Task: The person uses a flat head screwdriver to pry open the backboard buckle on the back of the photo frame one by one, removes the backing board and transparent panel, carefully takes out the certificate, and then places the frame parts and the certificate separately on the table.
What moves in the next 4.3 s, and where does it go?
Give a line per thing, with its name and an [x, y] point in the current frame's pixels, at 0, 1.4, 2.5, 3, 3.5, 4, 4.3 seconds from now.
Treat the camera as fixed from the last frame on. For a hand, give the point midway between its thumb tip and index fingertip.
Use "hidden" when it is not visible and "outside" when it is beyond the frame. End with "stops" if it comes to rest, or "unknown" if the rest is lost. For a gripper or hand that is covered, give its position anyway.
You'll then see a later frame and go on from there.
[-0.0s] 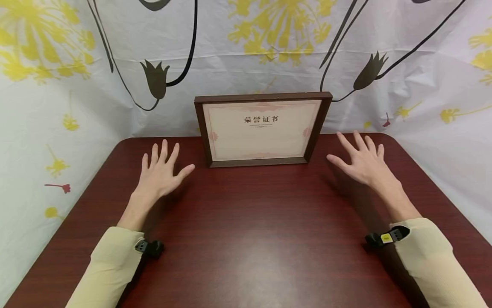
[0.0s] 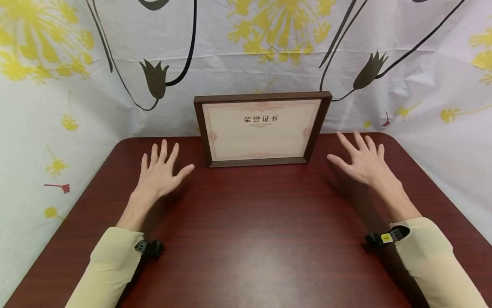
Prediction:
brown wooden certificate frame: [261, 130] [261, 130] [261, 130] [262, 130] [262, 134] [265, 142] [267, 148]

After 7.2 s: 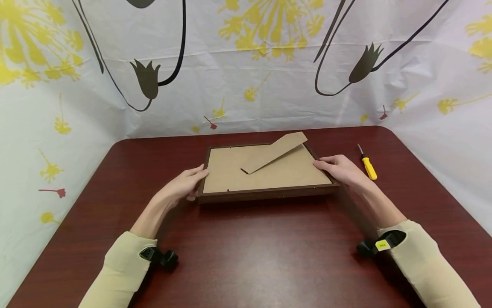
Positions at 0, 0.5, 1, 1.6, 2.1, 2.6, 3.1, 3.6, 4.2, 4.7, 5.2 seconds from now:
left hand: [211, 167] [215, 171] [215, 175] [215, 173] [215, 174] [214, 172] [215, 178] [214, 178] [212, 171] [210, 176] [207, 167]
right hand: [319, 162] [321, 165] [320, 170] [320, 173] [321, 176] [321, 177] [321, 172] [323, 171] [325, 175] [325, 171] [328, 175]

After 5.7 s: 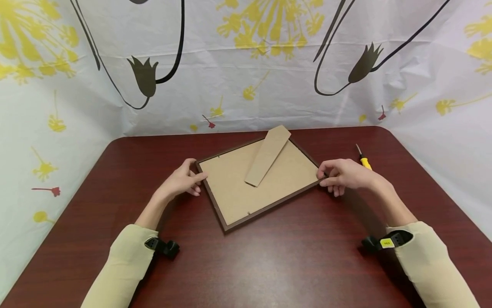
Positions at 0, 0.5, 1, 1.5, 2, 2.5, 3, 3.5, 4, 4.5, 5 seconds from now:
left hand: [206, 167] [203, 173] [203, 170] [207, 181] [212, 177] [214, 188] [219, 181] [222, 187] [227, 184] stops
right hand: [325, 182] [323, 177] [313, 186] [317, 177] [312, 185] [311, 180] [313, 175] [311, 173] [309, 175] [309, 182] [307, 171]

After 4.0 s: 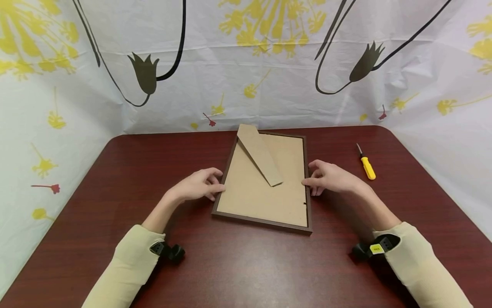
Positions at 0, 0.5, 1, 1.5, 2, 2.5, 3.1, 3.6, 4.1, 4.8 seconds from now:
yellow-handled screwdriver: [367, 163] [367, 163] [367, 163] [367, 163] [367, 163] [367, 163] [364, 161] [358, 153] [340, 144] [313, 149]
left hand: [228, 182] [229, 181] [231, 184] [231, 182] [234, 184] stops
right hand: [310, 174] [310, 181] [307, 170] [312, 171] [330, 160] [359, 151] [372, 166] [366, 159] [350, 150] [321, 154]

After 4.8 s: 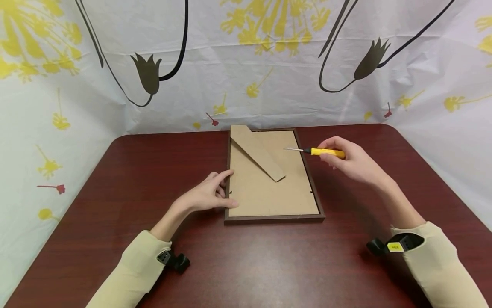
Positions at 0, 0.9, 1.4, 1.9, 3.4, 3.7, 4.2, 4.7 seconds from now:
yellow-handled screwdriver: [316, 151] [266, 182] [254, 182] [249, 181] [239, 174] [242, 173] [234, 172] [224, 171]
right hand: [325, 154] [276, 185] [264, 184] [257, 182] [244, 173] [247, 172] [237, 171] [230, 171]

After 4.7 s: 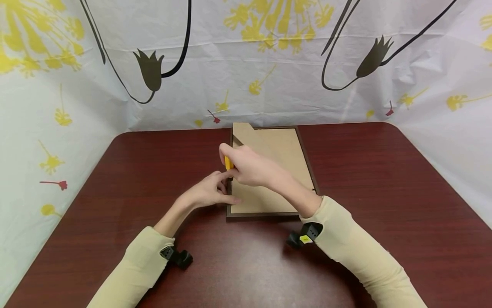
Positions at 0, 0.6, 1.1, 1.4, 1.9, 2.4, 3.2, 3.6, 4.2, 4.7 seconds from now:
yellow-handled screwdriver: [229, 168] [235, 169] [246, 173] [251, 174] [260, 175] [276, 169] [294, 182] [297, 187] [300, 181] [299, 174]
left hand: [246, 188] [245, 188] [243, 184] [243, 184] [243, 184] [240, 180] [239, 172] [239, 172] [238, 183] [238, 188]
right hand: [233, 168] [236, 170] [250, 173] [257, 177] [268, 177] [286, 171] [305, 184] [310, 188] [312, 183] [312, 175]

